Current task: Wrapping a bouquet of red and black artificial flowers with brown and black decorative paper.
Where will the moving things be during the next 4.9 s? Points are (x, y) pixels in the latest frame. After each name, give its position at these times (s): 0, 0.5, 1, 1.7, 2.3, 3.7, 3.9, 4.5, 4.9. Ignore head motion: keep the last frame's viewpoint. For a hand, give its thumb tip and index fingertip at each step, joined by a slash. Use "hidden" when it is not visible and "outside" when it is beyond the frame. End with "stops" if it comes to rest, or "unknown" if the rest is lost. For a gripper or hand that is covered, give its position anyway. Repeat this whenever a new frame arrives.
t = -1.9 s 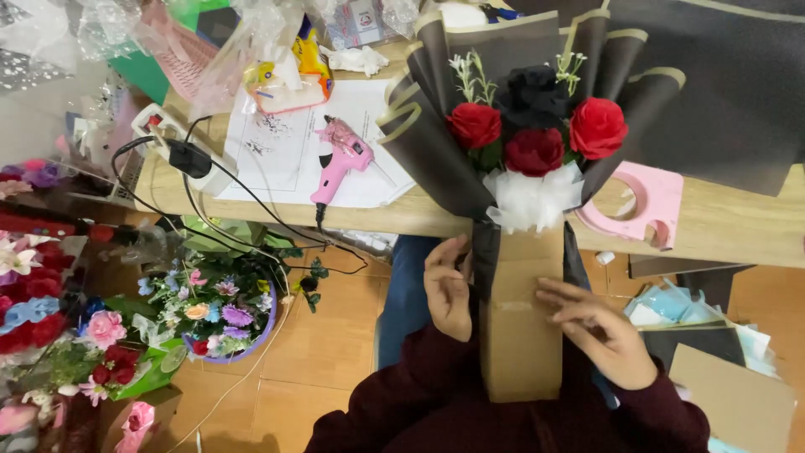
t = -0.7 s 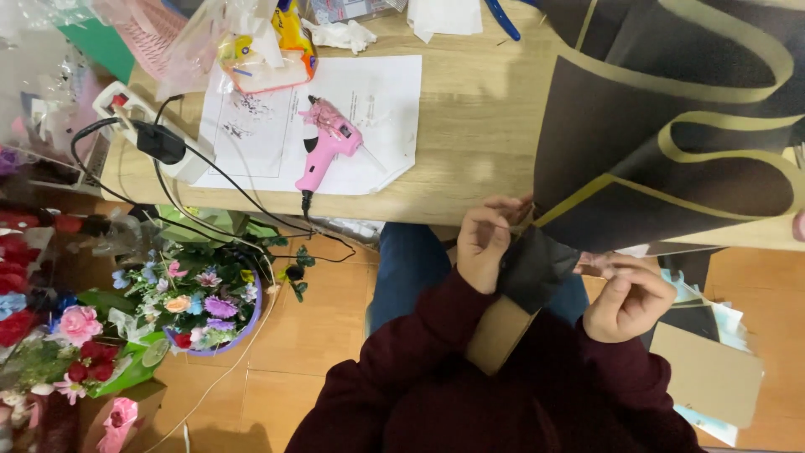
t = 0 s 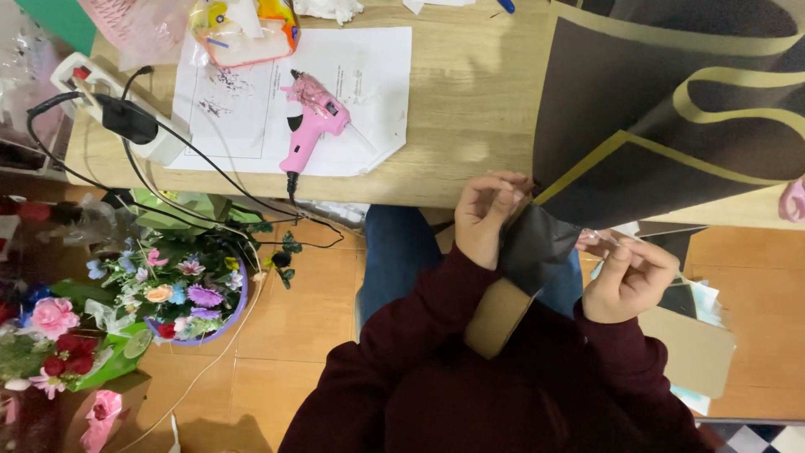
bouquet of red and black flowers: (623, 164) (632, 166) (637, 163) (608, 172) (627, 175) (641, 164) (641, 167) (642, 169) (600, 164)
strip of clear tape: (579, 232) (575, 231) (573, 225) (563, 221) hidden hidden hidden hidden hidden
left hand: (514, 192)/(511, 191) (516, 194)/(517, 195) (521, 188)/(521, 188) (526, 183)/(526, 186) (545, 189)/(545, 191) (558, 187)/(559, 191) (554, 188)/(556, 192) (556, 188)/(544, 179) (564, 261)/(506, 183)
right hand: (623, 247)/(631, 245) (628, 259)/(631, 256) (633, 240)/(630, 246) (604, 227)/(599, 232) (606, 220)/(604, 229) (596, 212)/(604, 222) (595, 221)/(599, 215) (594, 225)/(593, 218) (560, 264)/(551, 244)

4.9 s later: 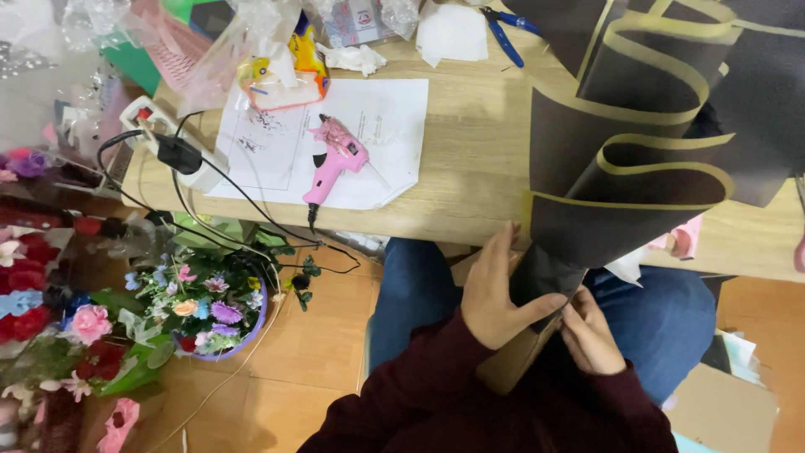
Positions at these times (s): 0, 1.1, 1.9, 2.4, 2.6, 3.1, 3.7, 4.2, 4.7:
bouquet of red and black flowers: (604, 208) (544, 192) (546, 202) (559, 200) (556, 200) (563, 196) (549, 210) (551, 203) (556, 202)
left hand: (560, 300)/(509, 222) (415, 226)/(399, 224) (399, 291)/(394, 291) (356, 277)/(374, 265) (370, 239)/(405, 243) (390, 250)/(402, 259) (395, 252)/(414, 261) (358, 285)/(398, 236) (261, 243)/(276, 221)
right hand: (567, 303)/(560, 283) (517, 306)/(558, 268) (507, 314)/(547, 274) (519, 312)/(542, 286) (515, 309)/(541, 283) (521, 313)/(553, 278) (526, 322)/(553, 287) (522, 318)/(549, 288) (526, 311)/(548, 287)

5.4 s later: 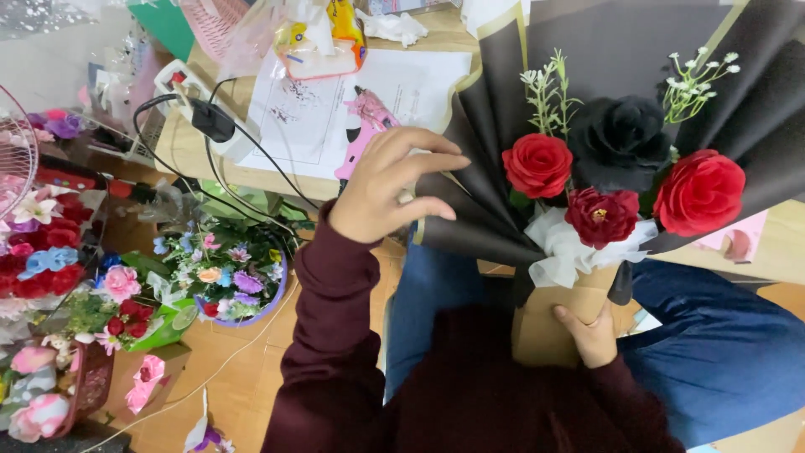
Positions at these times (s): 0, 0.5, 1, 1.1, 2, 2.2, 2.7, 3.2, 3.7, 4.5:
bouquet of red and black flowers: (601, 195) (600, 195) (599, 197) (597, 199) (710, 226) (733, 232) (716, 213) (698, 198) (741, 199) (623, 199)
left hand: (463, 213)/(466, 160) (449, 133)/(443, 139) (461, 197)/(453, 147) (465, 190)/(457, 162) (546, 285)/(535, 238) (611, 274)/(618, 238) (606, 262)/(604, 225) (592, 249)/(600, 233) (621, 294)/(626, 225) (550, 244)/(552, 205)
right hand: (551, 310)/(582, 282) (558, 308)/(578, 286) (556, 309)/(577, 285) (555, 308)/(576, 288) (577, 311)/(608, 302) (590, 309)/(623, 311) (583, 308)/(618, 303) (571, 309)/(591, 288) (667, 307)/(651, 260) (549, 297)/(563, 282)

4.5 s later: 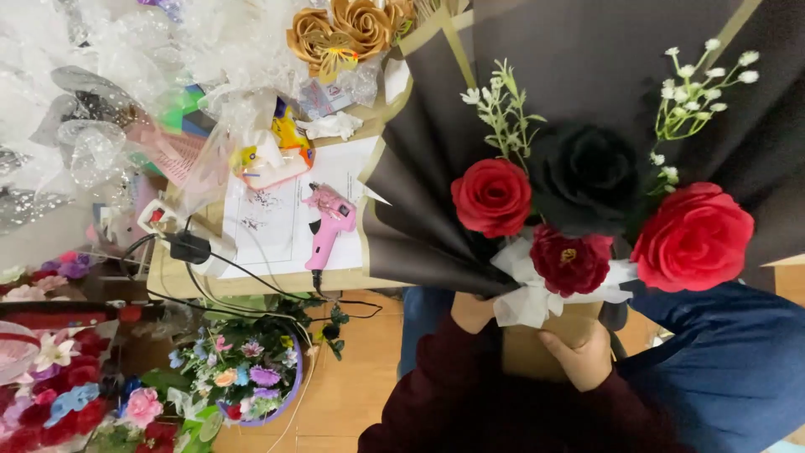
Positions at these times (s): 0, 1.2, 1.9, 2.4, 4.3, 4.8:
bouquet of red and black flowers: (572, 226) (557, 217) (499, 178) (540, 187) (547, 120) (503, 95)
black gold-edged wrapping sheet: hidden hidden (752, 120) (776, 117) (770, 253) (722, 245)
left hand: (511, 291)/(504, 252) (386, 254)/(386, 249) (503, 330)/(462, 269) (497, 332)/(455, 264) (457, 205)/(447, 161) (414, 164)/(391, 129)
right hand: (541, 332)/(552, 313) (561, 338)/(571, 314) (548, 317)/(538, 283) (775, 146)/(779, 171) outside unknown

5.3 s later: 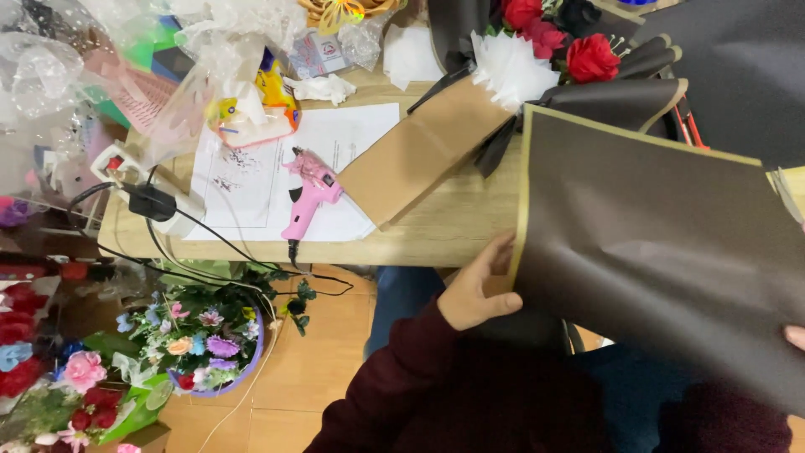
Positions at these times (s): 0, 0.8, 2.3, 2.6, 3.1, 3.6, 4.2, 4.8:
black gold-edged wrapping sheet: (654, 239) (437, 222) (477, 225) (478, 227) (485, 234) (487, 231) (487, 232) (493, 240)
left hand: (526, 304)/(521, 235) (382, 298)/(402, 239) (407, 237)/(401, 229) (407, 239)/(400, 230) (410, 234)/(408, 228) (416, 234)/(404, 228) (420, 237)/(407, 226) (431, 235)/(409, 220)
right hand: (772, 306)/(764, 267) (505, 297)/(493, 270) (548, 320)/(571, 290) (539, 323)/(536, 304) (528, 317)/(523, 297) (543, 307)/(547, 288) (525, 325)/(559, 283) (509, 326)/(525, 306)

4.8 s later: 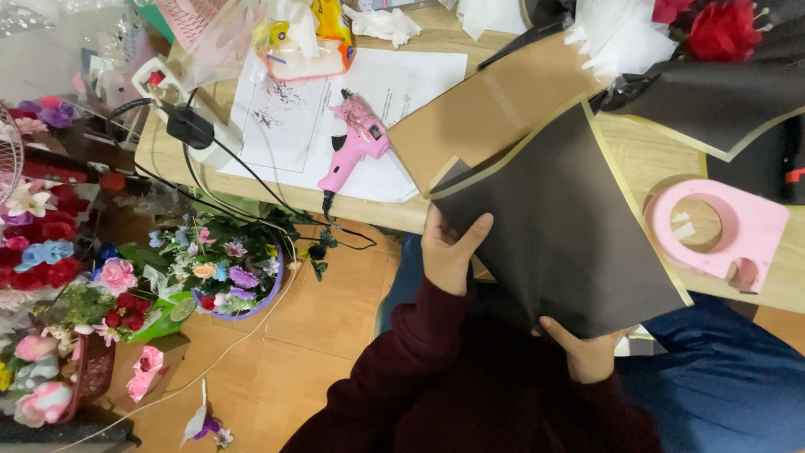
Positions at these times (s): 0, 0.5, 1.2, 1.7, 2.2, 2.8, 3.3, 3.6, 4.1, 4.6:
black gold-edged wrapping sheet: (560, 233) (563, 231) (562, 228) (567, 245) (578, 251) (538, 263) (591, 268) (589, 271) (581, 267) (566, 282)
left hand: (486, 214)/(462, 191) (493, 219)/(480, 196) (490, 218)/(483, 199) (495, 238)/(494, 212) (505, 235)/(511, 214) (518, 247)/(528, 230) (566, 262)/(584, 241) (554, 256)/(575, 232) (567, 284)/(577, 245) (540, 243)/(559, 222)
right hand: (543, 319)/(563, 302) (551, 315)/(573, 286) (562, 314)/(567, 294) (665, 336)/(671, 287) (623, 296)/(649, 282) (511, 335)/(529, 310) (532, 339)/(572, 274) (528, 336)/(563, 275) (524, 330)/(556, 276) (560, 332)/(569, 296)

